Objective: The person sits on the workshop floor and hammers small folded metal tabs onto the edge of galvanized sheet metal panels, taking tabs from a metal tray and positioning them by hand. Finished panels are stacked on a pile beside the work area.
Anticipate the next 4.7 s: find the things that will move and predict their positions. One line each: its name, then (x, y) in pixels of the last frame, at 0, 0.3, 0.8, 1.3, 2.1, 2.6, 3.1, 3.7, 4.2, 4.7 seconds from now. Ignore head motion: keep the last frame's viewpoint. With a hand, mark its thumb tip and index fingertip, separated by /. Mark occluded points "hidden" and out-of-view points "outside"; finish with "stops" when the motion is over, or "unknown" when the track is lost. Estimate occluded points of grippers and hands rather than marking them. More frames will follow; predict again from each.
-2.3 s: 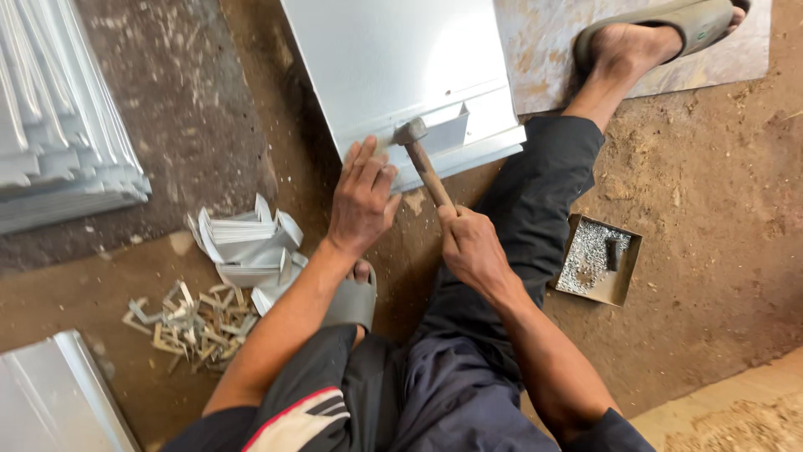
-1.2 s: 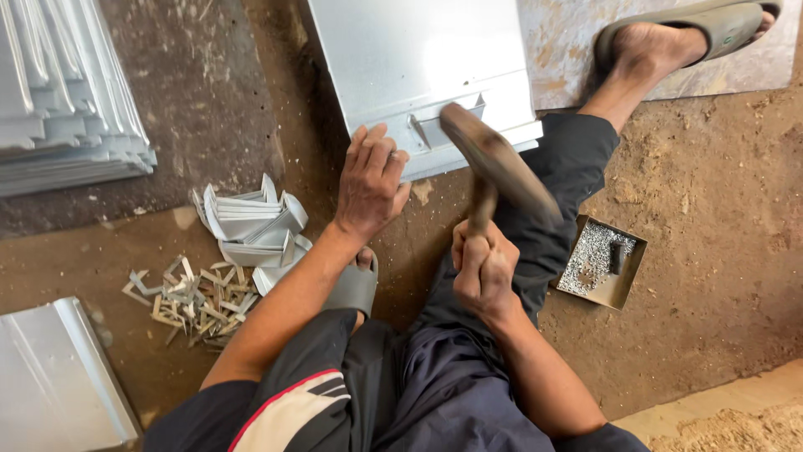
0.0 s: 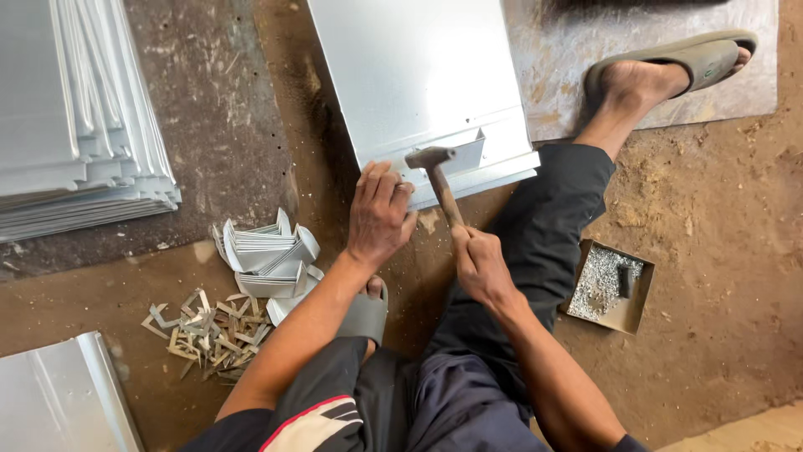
wooden-handled hammer: (444, 196) (461, 206) (442, 288) (436, 267) (440, 264) (441, 265) (440, 265) (447, 269) (458, 282) (458, 282)
galvanized sheet metal panel: (417, 78) (417, 78) (420, 73) hidden outside (74, 395) stops
galvanized sheet metal panel: (35, 94) (35, 94) (35, 94) (35, 94) (35, 94) outside outside outside (346, 71) (411, 100)
left hand: (413, 216)/(409, 187) (411, 214)/(409, 189) (463, 189)/(489, 148) outside (65, 414)/(117, 382) outside outside outside (314, 163)/(313, 143) (366, 202)/(374, 196)
right hand: (457, 235)/(454, 250) (472, 240)/(471, 274) (426, 281)/(438, 294) (431, 276)/(435, 289) (439, 273)/(439, 280) (446, 275)/(449, 272) (445, 277)/(448, 278) (444, 275)/(445, 273) (495, 215)/(447, 212) (481, 178)/(469, 191)

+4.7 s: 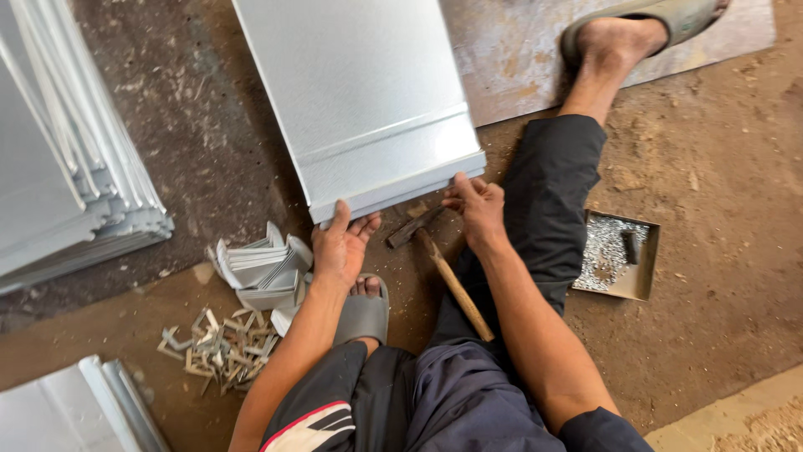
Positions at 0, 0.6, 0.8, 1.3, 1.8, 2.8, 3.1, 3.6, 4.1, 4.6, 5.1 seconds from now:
galvanized sheet metal panel: (361, 90) (374, 131) (374, 131) (374, 131) (374, 131) (374, 131) (374, 131) (374, 131) (374, 131) (374, 131) (348, 82)
small folded metal tab: hidden hidden hidden (262, 291) (270, 303) (254, 304) (372, 161) (388, 145) (397, 143) (378, 146) (384, 149)
left hand: (342, 201)/(353, 194) (266, 294)/(259, 289) (278, 311)/(270, 296) (271, 308)/(265, 296) (268, 317)/(261, 305) (261, 296)/(256, 289) (361, 173)/(355, 167) (386, 146)/(384, 143) (394, 143)/(388, 125) (436, 193)/(424, 135) (391, 190)/(389, 130)
right hand: (455, 159)/(447, 175) (422, 271)/(430, 254) (423, 263)/(427, 249) (420, 266)/(429, 255) (608, 261)/(617, 258) (625, 258)/(625, 256) (496, 235)/(494, 229) (437, 237)/(434, 235) (433, 234)/(430, 233) (425, 231)/(423, 229) (415, 205)/(415, 199)

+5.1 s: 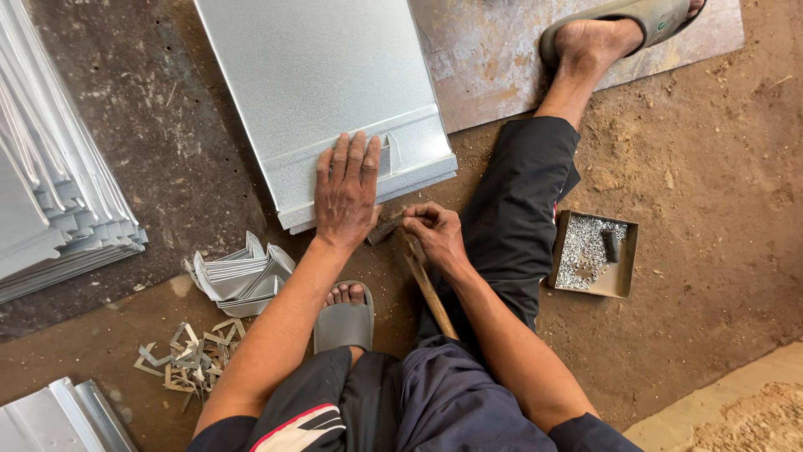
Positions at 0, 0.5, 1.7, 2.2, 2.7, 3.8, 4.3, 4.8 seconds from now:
wooden-handled hammer: (420, 274) (420, 274) (445, 220) (430, 215) (441, 218) (431, 223) (441, 206) (440, 203)
galvanized sheet metal panel: (329, 94) (348, 106) (327, 122) stops
small folded metal tab: (368, 159) (375, 139) (373, 168) stops
left hand: (377, 200)/(372, 142) (386, 193)/(366, 116) (405, 194)/(372, 148) (400, 191)/(369, 148) (397, 192)/(369, 146) (399, 201)/(374, 149) (395, 201)/(375, 149) (393, 205)/(372, 154)
right hand: (401, 216)/(401, 209) (397, 168)/(403, 156) (450, 240)/(450, 270) (435, 232)/(437, 254) (449, 233)/(442, 270) (429, 244)/(433, 262) (442, 226)/(440, 256) (444, 203)/(440, 236)

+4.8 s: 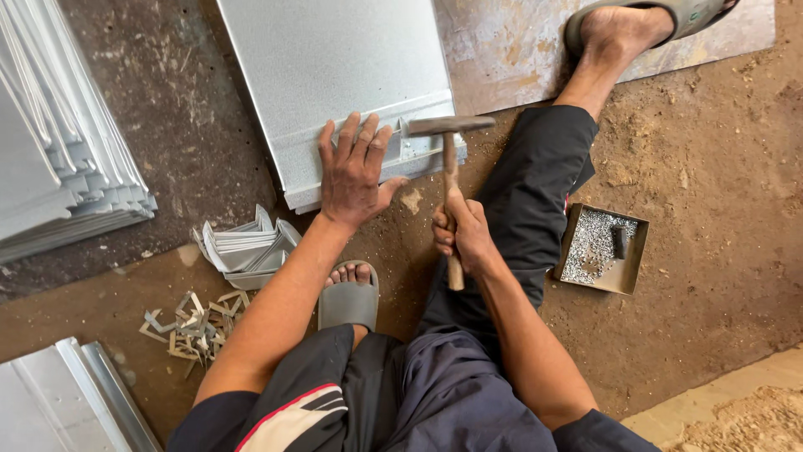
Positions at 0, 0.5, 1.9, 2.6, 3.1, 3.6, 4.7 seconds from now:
wooden-handled hammer: (452, 185) (446, 242) (445, 262) (465, 255) (441, 174) (434, 176) (506, 206)
galvanized sheet metal panel: (341, 85) (341, 85) (358, 78) stops
small folded metal tab: (381, 144) (419, 149) (404, 117) (392, 143) (384, 149) (376, 149) (386, 153)
left hand: (402, 185)/(385, 130) (410, 184)/(396, 128) (392, 171)/(387, 96) (375, 180)/(392, 133) (374, 176)/(392, 132) (374, 168)/(390, 130) (373, 168)/(392, 131)
right hand: (455, 186)/(449, 219) (448, 241)/(458, 237) (413, 158)/(417, 146) (466, 281)/(461, 283) (448, 211)/(457, 236) (442, 210)/(453, 235) (469, 225)/(465, 247)

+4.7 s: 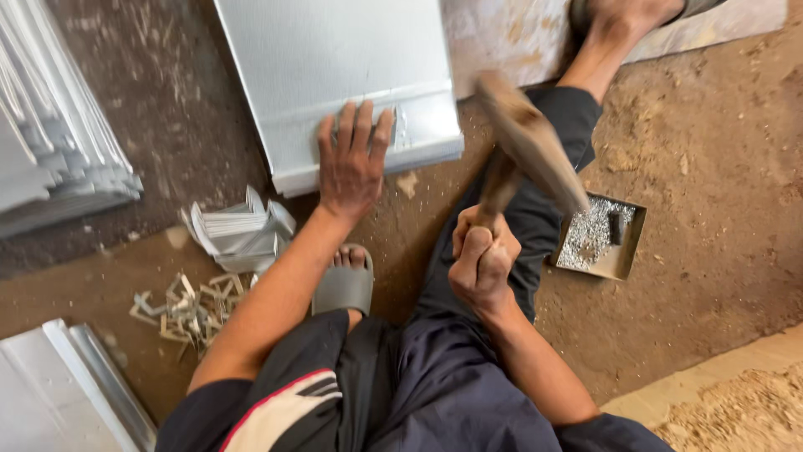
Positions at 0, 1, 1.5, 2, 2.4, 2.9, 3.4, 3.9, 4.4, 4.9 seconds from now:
wooden-handled hammer: (502, 188) (470, 232) (434, 237) (434, 237) (434, 237) (434, 237) (434, 237) (426, 228) (441, 228) (430, 188)
galvanized sheet metal panel: (341, 78) (341, 78) (341, 78) (341, 78) (392, 52) (388, 53) (415, 38) (386, 57) stops
small folded metal tab: (376, 129) (374, 127) (410, 113) stops
left hand: (365, 148)/(384, 109) (369, 154)/(387, 109) (384, 184)/(358, 104) (393, 175)/(366, 101) (362, 171)/(354, 150) (379, 175)/(367, 148) (382, 162)/(357, 120) (383, 176)/(371, 155) (396, 147)/(377, 126) (407, 105)/(406, 101)
right hand: (464, 208)/(458, 231) (452, 259)/(466, 284) (593, 222)/(602, 214) (583, 235)/(589, 237) (571, 222)/(577, 216) (409, 195)/(407, 190) (397, 141)/(400, 131) (406, 229)/(418, 217) (427, 235)/(439, 232) (442, 207)/(445, 234)

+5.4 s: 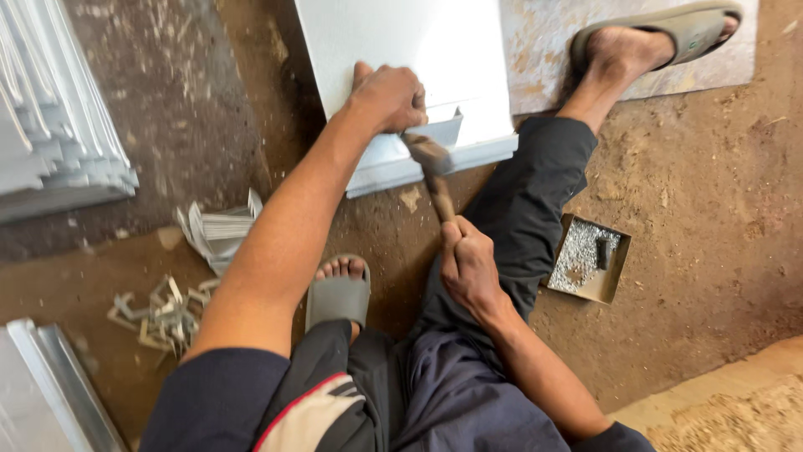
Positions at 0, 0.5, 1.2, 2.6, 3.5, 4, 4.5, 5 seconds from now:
wooden-handled hammer: (440, 197) (433, 187) (456, 204) (454, 216) (423, 261) stops
small folded metal tab: (434, 129) (431, 129) (433, 133) (429, 134) (430, 134) (409, 127) (409, 134) (431, 133)
left hand: (417, 125)/(416, 121) (412, 125)/(410, 121) (415, 125)/(413, 120) (421, 127)/(412, 113) (384, 137)/(388, 127) (385, 137)/(385, 121) (378, 130)/(380, 122) (365, 173)/(355, 152)
right hand: (447, 221)/(447, 242) (447, 217)/(447, 245) (450, 222)/(444, 246) (438, 223)/(438, 243) (433, 166)/(434, 173) (400, 124)/(406, 142) (402, 118)/(417, 146) (598, 213)/(599, 212)

